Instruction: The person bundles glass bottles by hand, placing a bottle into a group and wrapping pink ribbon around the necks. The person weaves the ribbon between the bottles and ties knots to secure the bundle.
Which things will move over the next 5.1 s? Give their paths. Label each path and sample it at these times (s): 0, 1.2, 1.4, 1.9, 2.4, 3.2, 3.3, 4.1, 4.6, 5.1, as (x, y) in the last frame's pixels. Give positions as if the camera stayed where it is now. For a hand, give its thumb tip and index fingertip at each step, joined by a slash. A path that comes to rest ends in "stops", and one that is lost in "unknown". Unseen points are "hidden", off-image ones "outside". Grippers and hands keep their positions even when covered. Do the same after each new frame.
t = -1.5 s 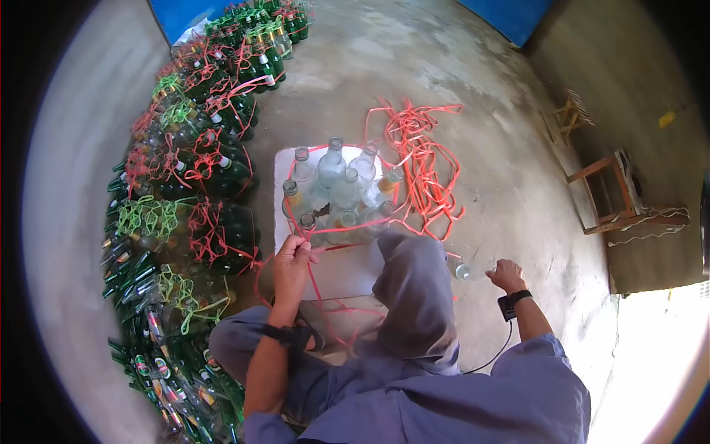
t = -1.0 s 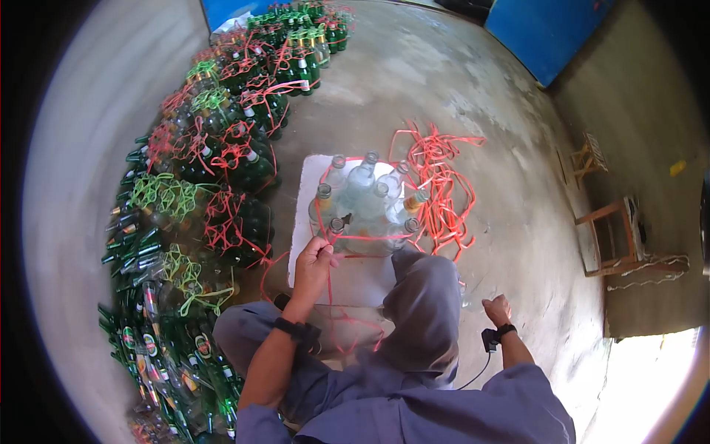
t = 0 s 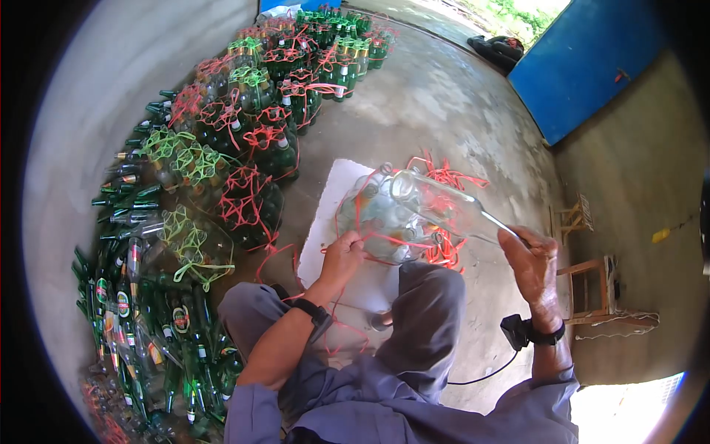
clear glass bottle: (449, 208) (388, 194) (388, 191) (386, 191) (384, 192) (381, 199) (380, 199) (373, 199) hidden hidden
pink ribbon: (359, 234) (360, 236) (360, 236) (360, 235) (363, 235) (367, 235) (367, 235) (368, 239) (368, 240) (375, 242)
left hand: (359, 243)/(360, 248) (360, 242)/(360, 247) (360, 242)/(360, 248) (359, 242)/(360, 246) (363, 239)/(364, 245) (364, 241)/(366, 243) (363, 242)/(366, 243) (367, 245)/(368, 250) (374, 248)/(375, 254) (383, 257)/(389, 254)
right hand: (505, 233)/(504, 231) (420, 182)/(430, 183) (419, 176)/(427, 177) (408, 173)/(430, 165) (408, 176)/(426, 170) (395, 187)/(409, 185) (394, 189)/(411, 193) (376, 190)/(392, 202) (376, 196)/(386, 187) (373, 247)/(380, 258)

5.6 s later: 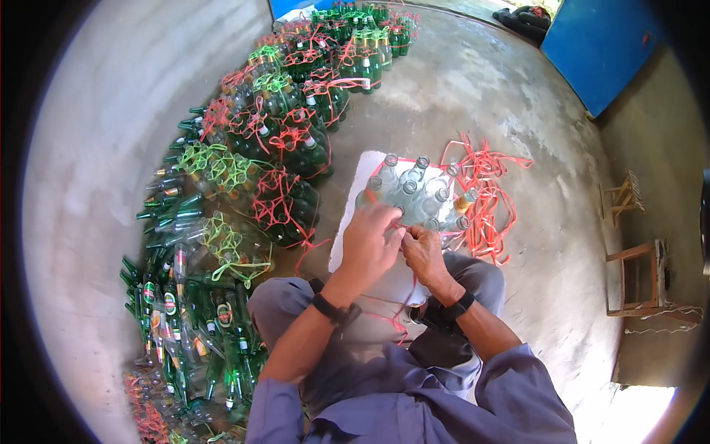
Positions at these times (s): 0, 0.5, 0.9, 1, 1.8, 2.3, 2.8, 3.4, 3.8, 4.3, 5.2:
pink ribbon: (403, 228) (405, 227) (412, 227) (418, 222) (423, 226) (423, 233) (443, 235) (435, 232) (442, 232) (440, 232) (436, 233)
left hand: (399, 228)/(398, 215) (399, 218)/(404, 207) (401, 219)/(405, 207) (402, 218)/(404, 206) (406, 218)/(405, 209) (407, 221)/(406, 210) (438, 236)/(442, 225) (429, 225)/(430, 217) (436, 230)/(439, 225) (433, 232)/(439, 224) (434, 233)/(424, 222)
right hand: (400, 232)/(396, 244) (409, 233)/(411, 239) (427, 230)/(428, 235) (438, 222)/(440, 228) (441, 235)/(446, 238) (432, 237)/(428, 241) (428, 235)/(429, 241) (420, 228)/(419, 240) (429, 227)/(416, 243) (420, 227)/(413, 242) (423, 234)/(414, 243)

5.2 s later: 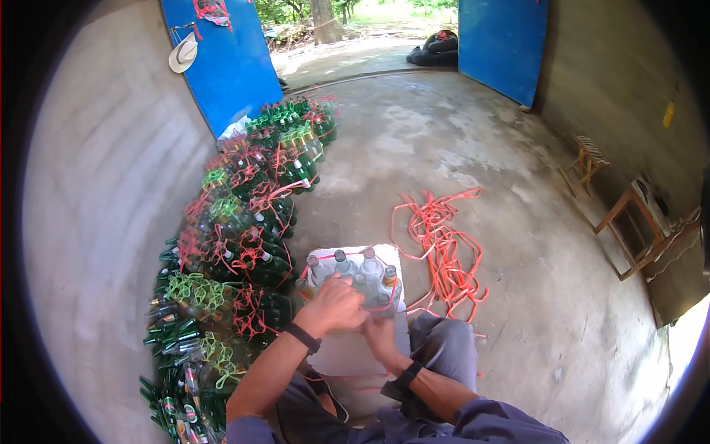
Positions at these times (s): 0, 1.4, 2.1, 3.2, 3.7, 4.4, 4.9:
pink ribbon: (373, 310) (356, 310) (356, 307) (364, 313) (373, 320) (369, 327) (349, 316)
left hand: (364, 313)/(353, 306) (325, 293)/(327, 291) (318, 279)/(319, 277) (342, 301)/(338, 281) (354, 308)/(341, 290) (351, 318)/(340, 298) (365, 346)/(367, 339)
right hand: (364, 313)/(363, 322) (364, 311)/(358, 319) (364, 312)/(361, 322) (372, 318)/(370, 327) (383, 328)/(387, 342) (379, 340)/(380, 353) (376, 343)/(375, 355)

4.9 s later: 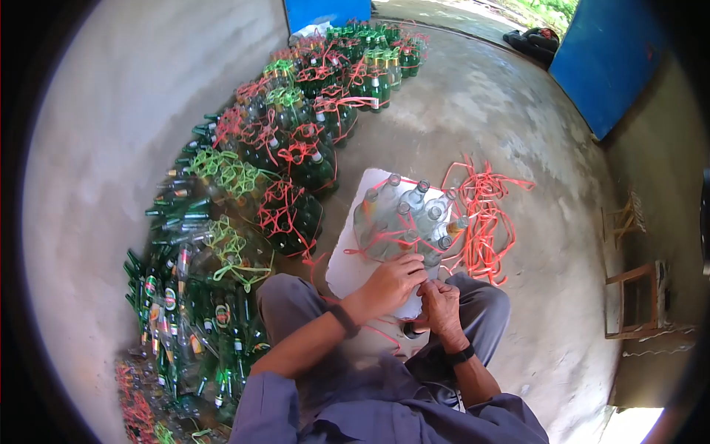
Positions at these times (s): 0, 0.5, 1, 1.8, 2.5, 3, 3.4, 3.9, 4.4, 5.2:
pink ribbon: (410, 245) (406, 245) (409, 245) (403, 246) (406, 252) (402, 254) (399, 261) (403, 264) (408, 255) (420, 251)
left hand: (417, 283)/(424, 276) (413, 270)/(413, 270) (420, 265)/(420, 267) (413, 262)/(413, 265) (416, 270)/(414, 276) (407, 271)/(405, 275) (406, 282)/(405, 281) (407, 305)/(411, 300) (410, 315)/(412, 305) (401, 246)/(415, 238)
right hand: (425, 283)/(418, 296) (411, 219)/(421, 211) (390, 209)/(404, 209) (385, 206)/(400, 203) (392, 210)/(411, 213) (395, 206)/(411, 209) (386, 213)/(410, 218) (411, 269)/(416, 274) (411, 262)/(412, 268) (430, 262)/(435, 267)

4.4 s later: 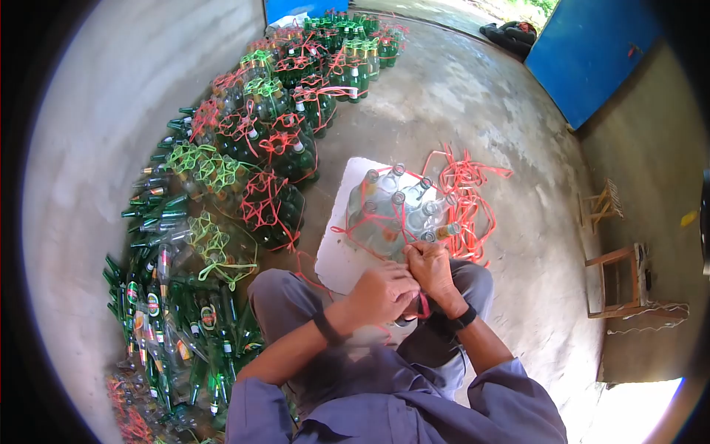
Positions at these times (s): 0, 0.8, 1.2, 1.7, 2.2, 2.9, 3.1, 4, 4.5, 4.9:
pink ribbon: (406, 240) (418, 236) (420, 229) (424, 237) (436, 239) (436, 240) (432, 235) (433, 231) (435, 242) (441, 246)
left hand: (413, 299)/(415, 289) (397, 232)/(412, 223) (400, 232)/(414, 216) (402, 230)/(415, 217) (444, 245)/(446, 224) (439, 233)/(441, 216) (426, 223)/(432, 216) (429, 195)/(432, 198) (444, 245)/(445, 223) (434, 245)/(443, 226)
right hand: (408, 247)/(408, 254) (428, 246)/(433, 251) (438, 231)/(441, 235) (439, 246)/(435, 254) (428, 245)/(427, 249) (428, 240)/(428, 252) (432, 239)/(429, 253) (435, 240)/(433, 246) (438, 250)/(434, 264) (441, 254)/(437, 259)

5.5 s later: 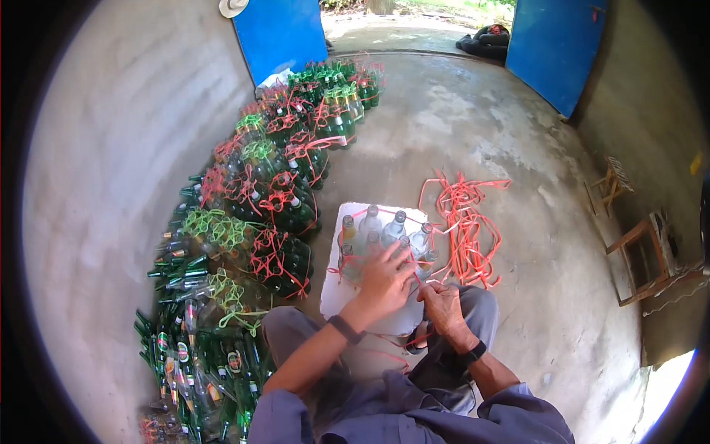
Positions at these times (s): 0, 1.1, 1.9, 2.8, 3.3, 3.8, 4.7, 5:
pink ribbon: (419, 281) (406, 281) (399, 283) (397, 284) (397, 285) (399, 285) (374, 278) (377, 284)
left hand: (410, 280)/(415, 266) (420, 298)/(419, 294) (411, 300)/(412, 294) (411, 302)/(412, 297) (410, 305)/(413, 301) (411, 306)/(413, 302) (390, 292)/(390, 286) (389, 303)/(390, 298)
right hand: (422, 287)/(419, 299) (412, 250)/(405, 239) (399, 251)/(411, 245) (398, 251)/(407, 246) (397, 253)/(369, 247) (390, 254)/(378, 250) (381, 241)/(378, 238) (388, 251)/(378, 240)

